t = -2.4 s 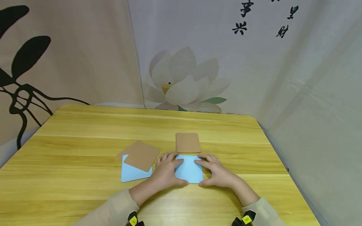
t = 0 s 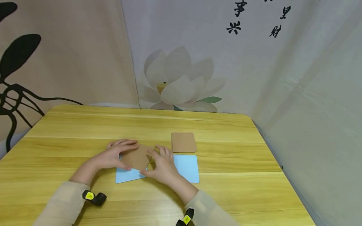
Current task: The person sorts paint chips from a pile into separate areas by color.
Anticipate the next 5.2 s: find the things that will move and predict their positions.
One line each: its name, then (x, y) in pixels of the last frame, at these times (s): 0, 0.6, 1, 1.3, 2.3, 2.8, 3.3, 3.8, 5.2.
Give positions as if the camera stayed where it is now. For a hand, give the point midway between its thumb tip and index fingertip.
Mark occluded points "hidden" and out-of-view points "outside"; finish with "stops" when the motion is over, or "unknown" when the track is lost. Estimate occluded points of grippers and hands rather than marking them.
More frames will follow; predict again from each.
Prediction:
brown square paint chip: (137, 158) (137, 157) (137, 157) (137, 158) (139, 159) (139, 160) (140, 160) (145, 159) (167, 152)
left hand: (132, 157) (132, 157) (132, 156) (132, 157) (135, 159) (135, 160) (136, 160) (141, 160) (163, 151)
right hand: (141, 161) (140, 159) (139, 158) (139, 159) (140, 160) (140, 161) (142, 160) (147, 159) (170, 151)

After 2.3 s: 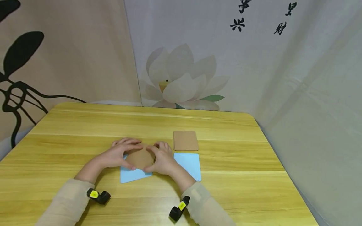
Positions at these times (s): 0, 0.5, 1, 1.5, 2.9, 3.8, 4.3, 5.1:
brown square paint chip: (141, 158) (141, 158) (143, 158) (147, 158) (169, 150) (184, 143) stops
left hand: (137, 157) (137, 158) (138, 158) (143, 158) (165, 149) (179, 142) stops
right hand: (142, 158) (142, 159) (144, 158) (149, 158) (172, 150) (184, 142) stops

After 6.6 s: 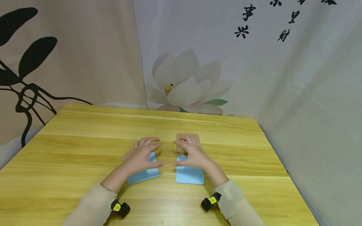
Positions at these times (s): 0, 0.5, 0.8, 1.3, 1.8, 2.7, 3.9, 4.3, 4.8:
light blue square paint chip: (145, 173) (145, 173) (143, 167) (142, 168) (142, 167) (157, 169) (188, 170) stops
left hand: (160, 153) (146, 164) (141, 168) (136, 170) (135, 170) (149, 171) (180, 171) stops
right hand: (170, 152) (158, 160) (152, 164) (147, 167) (146, 167) (160, 169) (189, 171) stops

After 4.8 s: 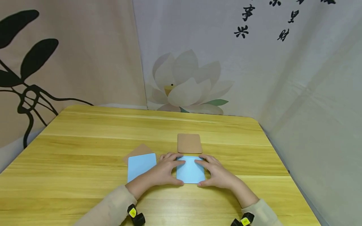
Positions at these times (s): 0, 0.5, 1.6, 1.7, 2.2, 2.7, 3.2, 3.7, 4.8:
light blue square paint chip: (141, 166) (141, 166) (141, 166) (143, 167) (143, 168) (143, 168) (144, 168) (153, 169) (183, 170)
left hand: (182, 172) (168, 173) (136, 171) (135, 171) (135, 171) (135, 171) (135, 171) (144, 172) (175, 173)
right hand: (192, 172) (188, 172) (151, 169) (150, 169) (147, 168) (148, 169) (148, 169) (158, 170) (188, 172)

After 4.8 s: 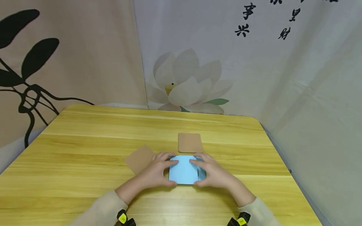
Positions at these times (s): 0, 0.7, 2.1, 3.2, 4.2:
light blue square paint chip: (184, 169) (191, 169) stops
left hand: (175, 172) (182, 171) (161, 166) (138, 160) (138, 159)
right hand: (188, 172) (194, 171) (186, 169) (153, 170) (142, 167)

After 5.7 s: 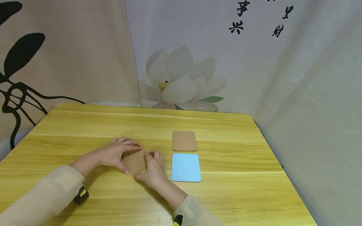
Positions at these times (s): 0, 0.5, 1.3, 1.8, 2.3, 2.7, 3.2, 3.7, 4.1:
brown square paint chip: (135, 161) (135, 162) (135, 161) (137, 162) (144, 163) (148, 165) (154, 159) (171, 149) (178, 143)
left hand: (133, 160) (133, 160) (133, 160) (136, 160) (142, 162) (144, 163) (149, 157) (165, 147) (172, 142)
right hand: (136, 163) (137, 163) (136, 162) (138, 162) (143, 163) (147, 165) (154, 159) (171, 149) (181, 143)

